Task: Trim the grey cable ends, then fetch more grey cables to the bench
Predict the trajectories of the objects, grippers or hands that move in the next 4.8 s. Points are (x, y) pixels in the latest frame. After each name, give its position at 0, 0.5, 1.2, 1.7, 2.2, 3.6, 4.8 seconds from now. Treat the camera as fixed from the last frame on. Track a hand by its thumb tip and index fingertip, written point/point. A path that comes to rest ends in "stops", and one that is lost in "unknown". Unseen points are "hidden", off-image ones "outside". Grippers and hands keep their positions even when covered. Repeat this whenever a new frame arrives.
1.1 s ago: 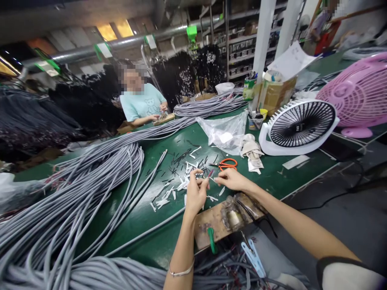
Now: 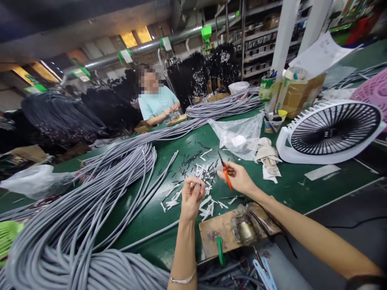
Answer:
orange-handled scissors: (226, 172) (225, 189) (221, 179) (222, 175) (224, 173) (221, 188) hidden
grey cable: (154, 234) (160, 227) (161, 232) stops
grey cable: hidden hidden hidden hidden hidden (153, 184) (160, 180)
left hand: (202, 185)/(200, 183) (207, 191)/(210, 200) (210, 179)/(211, 174) (209, 182)/(206, 178) (211, 185)/(214, 184) (204, 190)/(209, 195) (156, 190)/(151, 191)
right hand: (216, 177)/(223, 175) (216, 197)/(229, 193) (210, 181)/(217, 179) (211, 178)/(217, 175) (213, 176)/(220, 176) (220, 189)/(224, 190) unknown

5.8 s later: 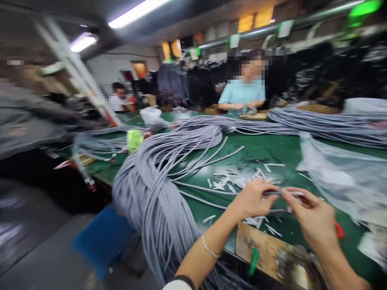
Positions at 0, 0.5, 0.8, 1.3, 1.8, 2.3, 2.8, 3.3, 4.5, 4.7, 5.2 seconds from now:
grey cable: (212, 191) (219, 191) (220, 192) (225, 190) (221, 192) (223, 190) (222, 191) (218, 193) (221, 195) (218, 195) (224, 195)
left hand: (279, 197)/(282, 192) (276, 194)/(281, 193) (273, 188)/(279, 183) (280, 196)/(284, 193) (275, 190)/(273, 188) (277, 194)/(276, 192) (277, 196)/(278, 196) (270, 188)/(272, 190) (275, 194)/(278, 197) (273, 189)/(275, 186) (278, 196)/(281, 191)
right hand: (282, 193)/(285, 191) (287, 186)/(285, 190) (291, 194)/(281, 200) (288, 196)/(281, 204) (290, 196)/(285, 198) (288, 197)/(282, 197) (292, 197)/(285, 199) (291, 195)/(287, 196) (293, 195)/(289, 195) (294, 195)/(287, 199) (288, 193)/(284, 206)

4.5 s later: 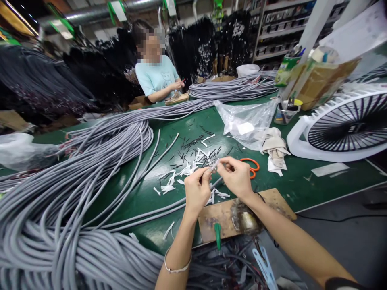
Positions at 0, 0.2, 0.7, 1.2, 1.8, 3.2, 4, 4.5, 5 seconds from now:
left hand: (209, 170)/(214, 171) (206, 168)/(208, 162) (212, 171)/(213, 164) (206, 167)/(207, 166) (213, 172)/(213, 170) (213, 172)/(213, 181) (218, 175)/(221, 178) (216, 175)/(221, 175) (212, 176)/(219, 173)
right hand: (221, 163)/(219, 164) (221, 163)/(220, 169) (217, 164)/(220, 176) (219, 167)/(217, 171) (217, 167)/(215, 171) (209, 169)/(214, 174) (217, 163)/(219, 167) (219, 171)/(222, 176) (217, 172)/(231, 181)

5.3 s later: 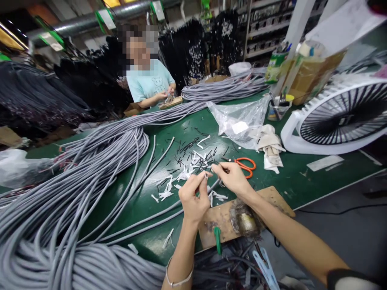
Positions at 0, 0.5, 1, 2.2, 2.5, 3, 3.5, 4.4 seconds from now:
orange-handled scissors: (243, 166) (243, 166) (243, 166) (243, 166) (237, 164) (210, 176) (208, 167) (211, 172)
grey cable: (157, 214) (157, 213) (155, 211) (157, 220) (149, 225) (141, 229) (147, 228) (148, 226)
left hand: (207, 179)/(213, 175) (211, 178)/(214, 174) (206, 177)/(209, 173) (201, 172)/(201, 168) (199, 171)/(204, 174) (197, 175)/(200, 177) (205, 177)/(205, 178) (196, 171)/(197, 173)
right hand: (213, 166)/(223, 178) (216, 172)/(211, 171) (214, 176)/(213, 180) (233, 177)/(230, 178) (242, 165)/(239, 163) (213, 172)/(214, 169) (200, 172)/(207, 167) (200, 173)/(208, 171)

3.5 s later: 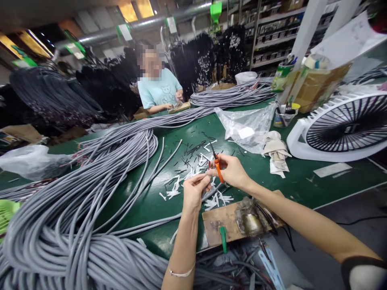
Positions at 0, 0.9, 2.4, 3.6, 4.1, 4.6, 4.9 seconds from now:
orange-handled scissors: (218, 166) (220, 170) (224, 176) (257, 155) stops
grey cable: (157, 222) (159, 218) (153, 220) (170, 212) stops
grey cable: (154, 168) (154, 168) (154, 168) (154, 168) (155, 158) (168, 199) (173, 200)
left hand: (213, 177)/(212, 178) (205, 171)/(205, 173) (200, 176)/(204, 174) (187, 175)/(186, 171) (150, 171)/(149, 172) (228, 166)/(231, 162) (225, 168)/(227, 166)
right hand: (208, 172)/(215, 168) (208, 173)/(216, 171) (218, 178)/(224, 177) (241, 176)/(237, 176) (241, 172)/(234, 171) (239, 152)/(236, 152) (245, 147)/(239, 148)

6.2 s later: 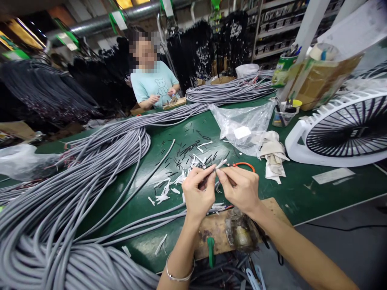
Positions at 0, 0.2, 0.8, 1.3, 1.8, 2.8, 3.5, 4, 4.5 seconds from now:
grey cable: (157, 213) (150, 214) (154, 216) (155, 216) (161, 212) (156, 212) (152, 212) (151, 220) (160, 222)
left hand: (215, 173)/(216, 165) (209, 166)/(210, 166) (214, 172)/(212, 168) (207, 165)/(210, 167) (211, 171)/(212, 166) (208, 173)/(211, 170) (210, 174)/(214, 167) (208, 171)/(210, 168) (211, 173)/(215, 172)
right hand: (219, 172)/(219, 178) (207, 201)/(205, 202) (219, 170)/(219, 176) (220, 173)/(221, 178) (221, 169)/(222, 174) (220, 170)/(220, 173) (222, 170)/(224, 173) (233, 173)/(233, 186) (220, 168)/(217, 172)

